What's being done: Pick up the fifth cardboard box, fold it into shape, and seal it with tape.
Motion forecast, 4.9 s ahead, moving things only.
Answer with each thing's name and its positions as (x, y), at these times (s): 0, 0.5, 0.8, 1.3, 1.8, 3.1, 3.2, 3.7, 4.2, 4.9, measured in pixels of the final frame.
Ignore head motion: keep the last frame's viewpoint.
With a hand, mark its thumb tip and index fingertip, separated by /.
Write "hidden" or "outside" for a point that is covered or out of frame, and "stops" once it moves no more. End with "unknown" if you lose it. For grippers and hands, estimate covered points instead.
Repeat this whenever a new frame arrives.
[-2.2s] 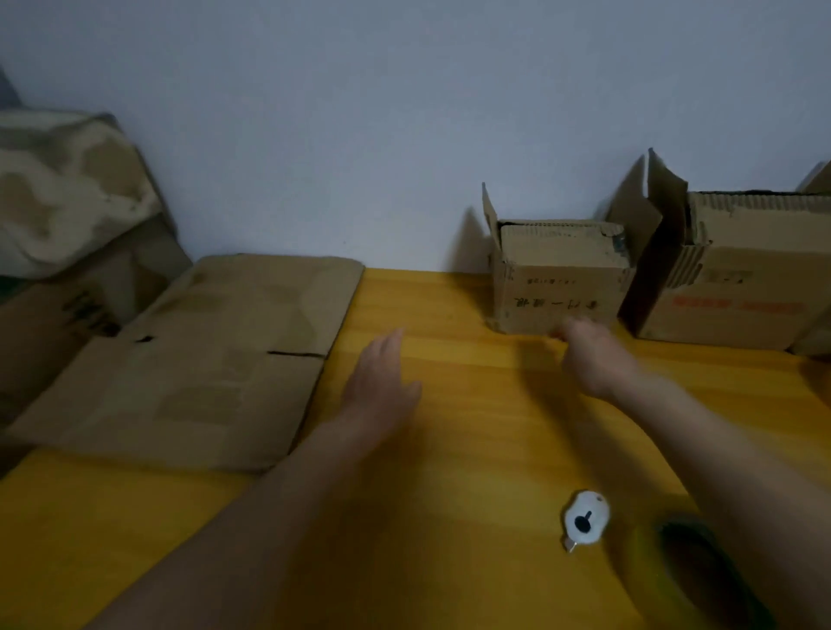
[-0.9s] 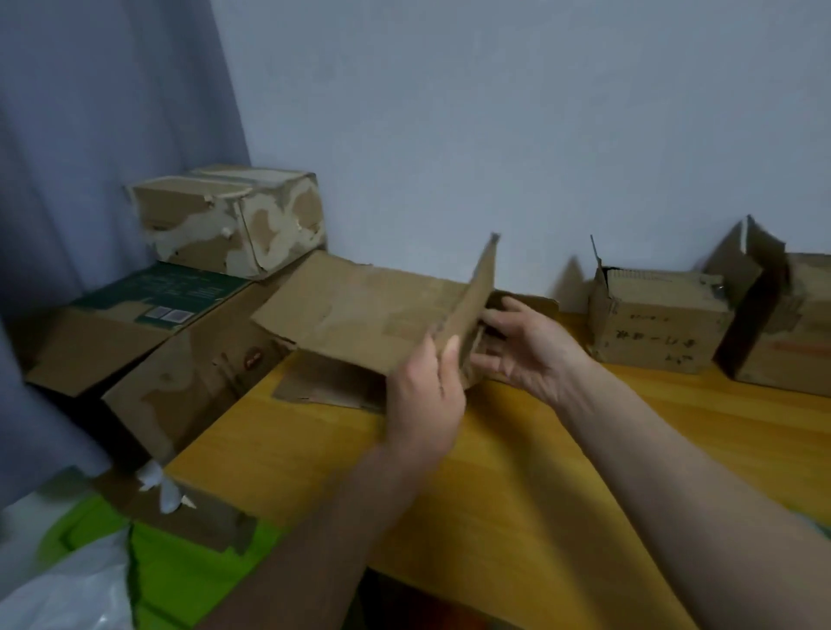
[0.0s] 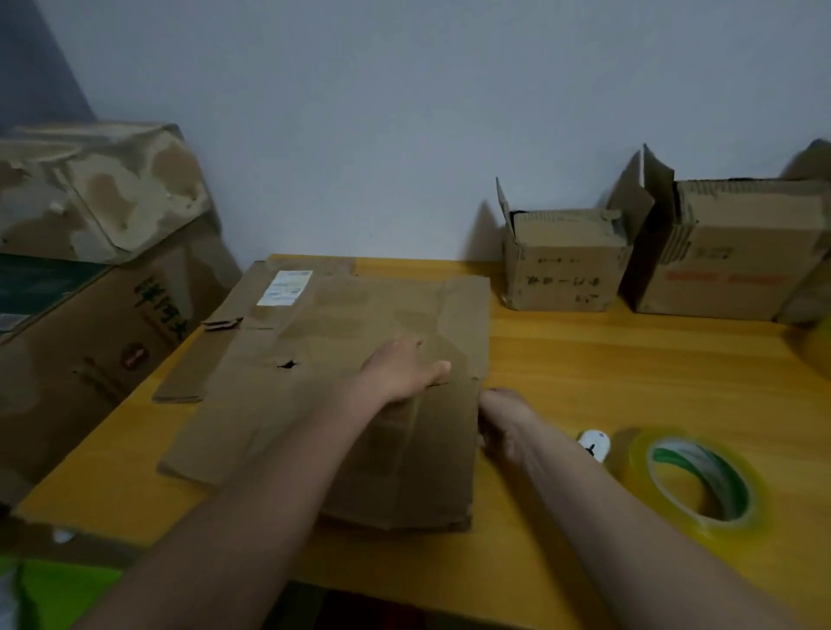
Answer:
plain brown cardboard box: (348, 390) (411, 300) (426, 225) (412, 245) (426, 304) (371, 300) (366, 298) (367, 298) (377, 304) (398, 288)
left hand: (451, 360)/(424, 334) (476, 210)/(438, 229) (400, 109)/(410, 101) (258, 193)/(286, 175) (279, 279)/(312, 259) (288, 326)/(324, 341) (293, 341)/(309, 350) (298, 342)/(324, 336) (312, 336)/(300, 321) (383, 353)/(380, 272)
right hand: (457, 399)/(461, 407) (433, 252)/(420, 228) (437, 145)/(426, 132) (525, 137)/(534, 129) (551, 237)/(585, 218) (458, 369)/(489, 301) (458, 339)/(485, 299) (411, 246)/(438, 175) (381, 280)/(390, 227) (440, 232)/(460, 159)

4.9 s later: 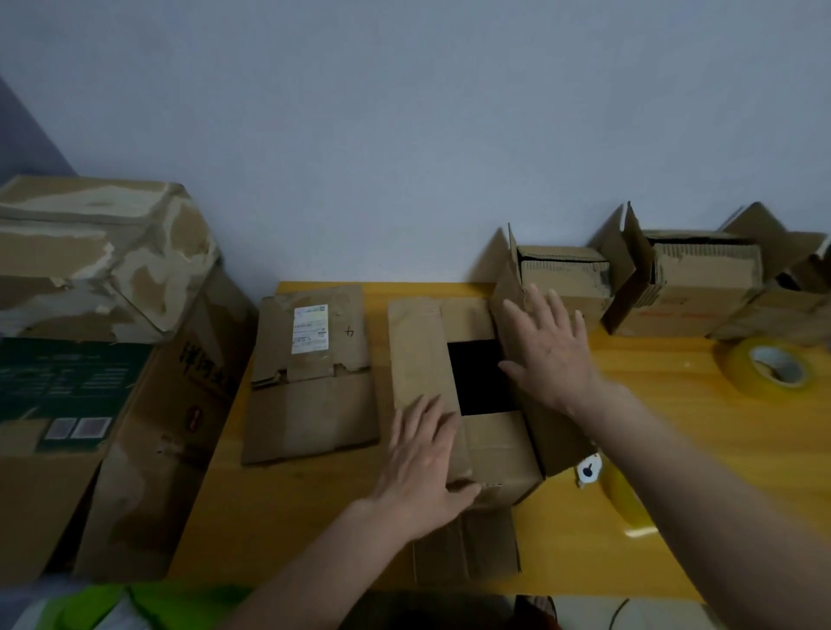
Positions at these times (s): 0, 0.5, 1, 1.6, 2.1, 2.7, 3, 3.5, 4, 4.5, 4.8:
plain brown cardboard box: (470, 403) (456, 399) (454, 428) (483, 419) (490, 415) (488, 418) (475, 418) (480, 418) (475, 413) (479, 418) (484, 418)
yellowish tape roll with green core: (630, 500) (630, 500) (630, 500) (630, 500) (673, 483) (639, 375) (587, 401) (570, 411) (555, 397) (550, 389) (527, 379)
left hand: (480, 473)/(460, 398) (483, 494)/(456, 414) (479, 528)/(515, 435) (603, 485)/(570, 397) (610, 482)/(574, 392) (620, 472)/(572, 386) (537, 417)/(534, 379) (510, 382)/(521, 379) (478, 375)/(485, 377) (470, 384)/(477, 381) (464, 384)/(444, 376)
right hand: (499, 356)/(509, 292) (476, 435)/(477, 400) (520, 448)/(500, 396) (677, 468)/(672, 438) (677, 520)/(657, 492) (649, 418)/(639, 396) (605, 435)/(593, 412) (591, 441)/(578, 420) (556, 437)/(584, 374) (562, 386)/(556, 383) (541, 378)/(547, 359)

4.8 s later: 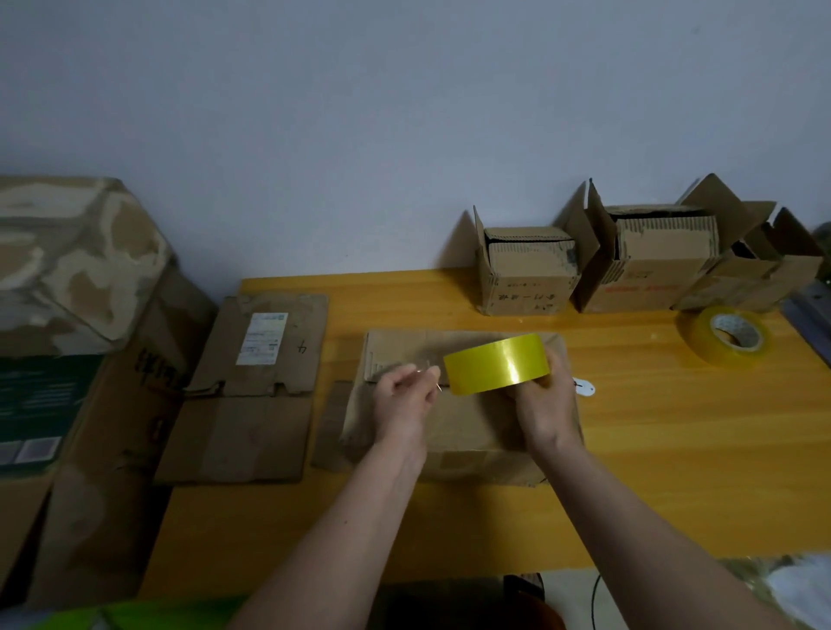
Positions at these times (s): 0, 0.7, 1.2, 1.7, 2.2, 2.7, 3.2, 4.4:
plain brown cardboard box: (457, 405) (462, 400) (462, 400) (462, 400) (470, 398) (468, 398) (473, 395) (477, 394)
yellowish tape roll with green core: (496, 364) (445, 355) (414, 352) (408, 354) (418, 356) (422, 358) (441, 358) (546, 345)
left hand: (434, 373)/(415, 367) (337, 363)/(337, 357) (328, 373)/(328, 371) (347, 381)/(345, 377) (351, 390)/(342, 404) (430, 424)/(383, 346) (430, 408)/(375, 346) (438, 406)/(391, 348)
right hand: (511, 361)/(515, 341) (472, 357)/(482, 326) (438, 351)/(451, 334) (435, 357)/(448, 332) (443, 353)/(456, 327) (446, 362)/(453, 334) (474, 370)/(472, 325) (578, 356)/(574, 305)

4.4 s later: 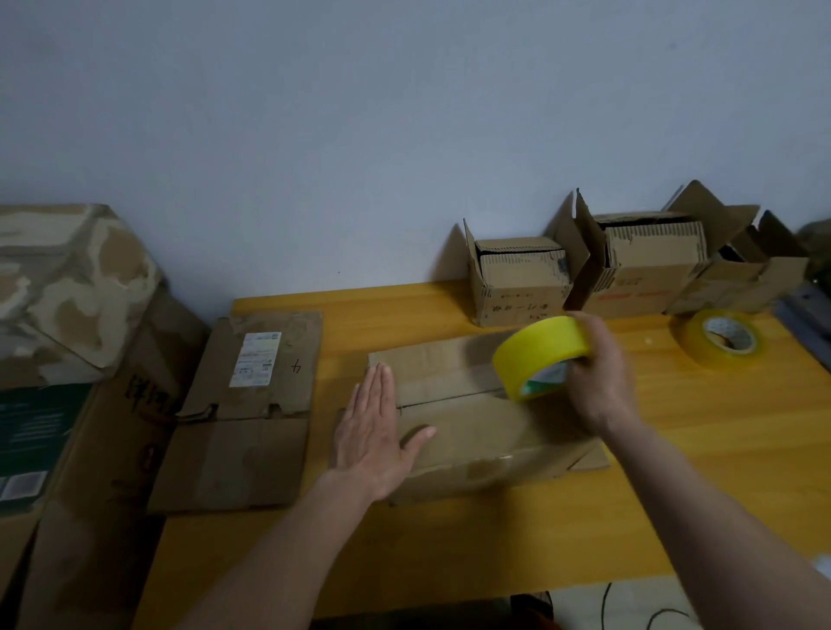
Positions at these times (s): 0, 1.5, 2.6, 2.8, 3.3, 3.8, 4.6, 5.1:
plain brown cardboard box: (474, 409) (521, 400) (445, 392) (434, 370) (420, 338) (423, 338) (438, 336) (437, 335)
yellowish tape roll with green core: (541, 357) (650, 359) (589, 406) (570, 424) (485, 432) (478, 446) (510, 444) (510, 444)
small white box cutter: (596, 395) (596, 395) (596, 395) (596, 395) (596, 395) (596, 395) (592, 395) (552, 411)
left hand: (435, 424)/(386, 365) (475, 424)/(415, 363) (582, 441)/(520, 363) (522, 438)/(528, 369) (424, 394)/(470, 356) (438, 401)/(454, 352) (480, 408)/(468, 344) (465, 428)/(462, 377)
right hand: (574, 367)/(568, 316) (672, 361)/(661, 324) (602, 417)/(608, 367) (570, 448)/(575, 411) (477, 426)/(464, 421) (475, 443)/(465, 440) (593, 415)/(601, 390) (589, 416)/(577, 404)

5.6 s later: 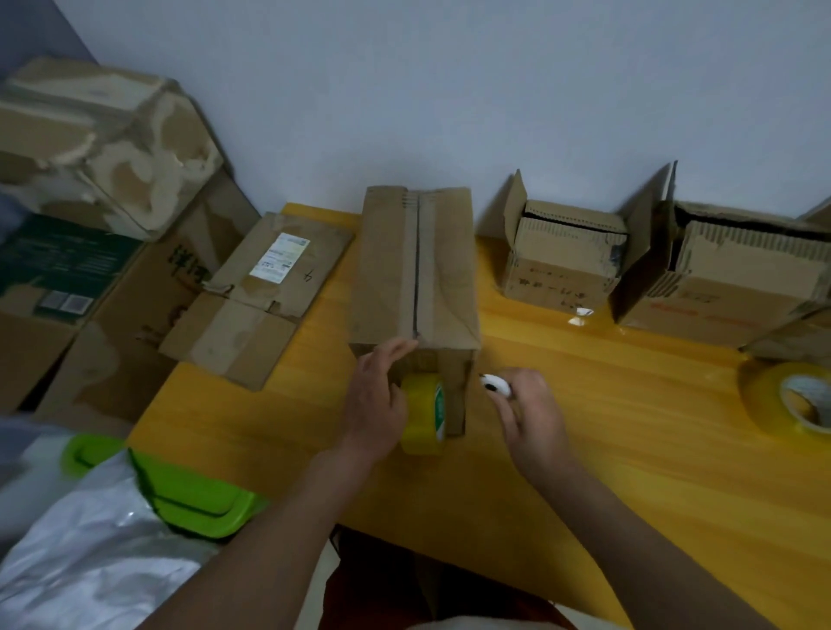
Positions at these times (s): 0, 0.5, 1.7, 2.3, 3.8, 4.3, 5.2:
yellowish tape roll with green core: (422, 413) (418, 413) (413, 417) (417, 418) (505, 430) (590, 408) (621, 403)
small white box cutter: (496, 384) (435, 354) (446, 371) (482, 380) hidden (514, 423) (514, 423)
left hand: (391, 388)/(408, 339) (421, 379)/(416, 373) (416, 367)/(416, 371) (426, 375)/(416, 378) (508, 375)/(501, 373) (588, 368)/(581, 331) (607, 357)/(598, 360)
right hand: (490, 385)/(491, 382) (436, 360)/(430, 332) (454, 380)/(451, 376) (485, 388)/(482, 381) (509, 368)/(510, 378) (593, 353)/(609, 370) (634, 361)/(651, 332)

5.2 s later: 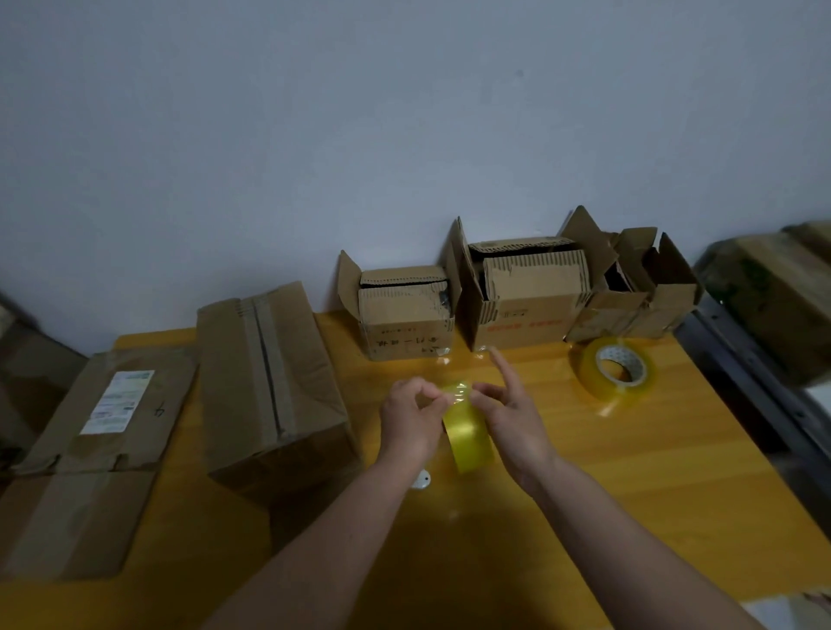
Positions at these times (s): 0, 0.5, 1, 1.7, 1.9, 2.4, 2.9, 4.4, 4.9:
plain brown cardboard box: (273, 392) (273, 392) (271, 392) (270, 394) (270, 394) (265, 393) (270, 390) (275, 381) (281, 378)
yellowish tape roll with green core: (467, 433) (502, 414) (482, 405) (482, 405) (482, 405) (482, 405) (482, 405) hidden hidden
left hand: (450, 394)/(443, 400) (389, 394)/(393, 377) (285, 428)/(274, 408) (277, 461)/(237, 405) (285, 446)/(241, 403) (289, 458)/(294, 434) (283, 456)/(294, 436) (274, 451)/(288, 432) (279, 450)/(292, 427)
right hand: (469, 391)/(475, 361) (492, 437)/(498, 424) (387, 404)/(389, 378) (293, 458)/(285, 382) (313, 451)/(287, 387) (275, 439)/(271, 413) (274, 401)/(269, 366) (247, 349)/(251, 314) (247, 301)/(257, 300)

